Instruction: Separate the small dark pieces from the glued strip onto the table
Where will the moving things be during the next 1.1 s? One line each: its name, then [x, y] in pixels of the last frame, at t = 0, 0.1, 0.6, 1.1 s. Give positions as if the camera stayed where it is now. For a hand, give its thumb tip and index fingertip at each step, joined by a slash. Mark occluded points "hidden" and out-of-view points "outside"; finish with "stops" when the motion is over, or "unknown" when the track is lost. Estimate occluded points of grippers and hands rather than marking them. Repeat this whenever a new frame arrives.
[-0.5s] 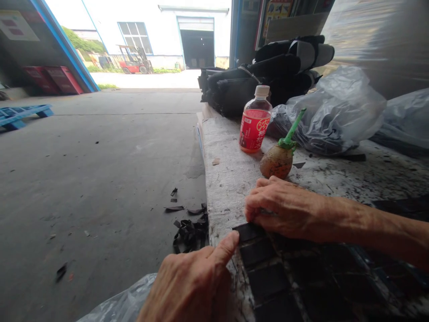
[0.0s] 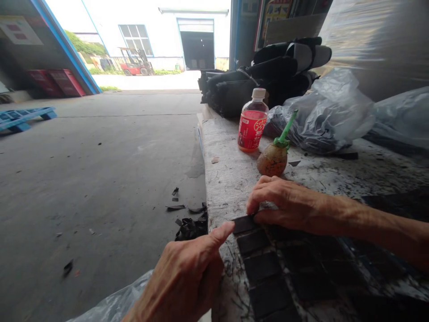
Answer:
left hand: [212, 255]/[237, 229] [215, 262]/[239, 237] [215, 268]/[244, 262] [233, 295]/[253, 288]
right hand: [256, 217]/[249, 219] [254, 220]/[249, 218] [268, 237]/[250, 221] [264, 275]/[236, 215]

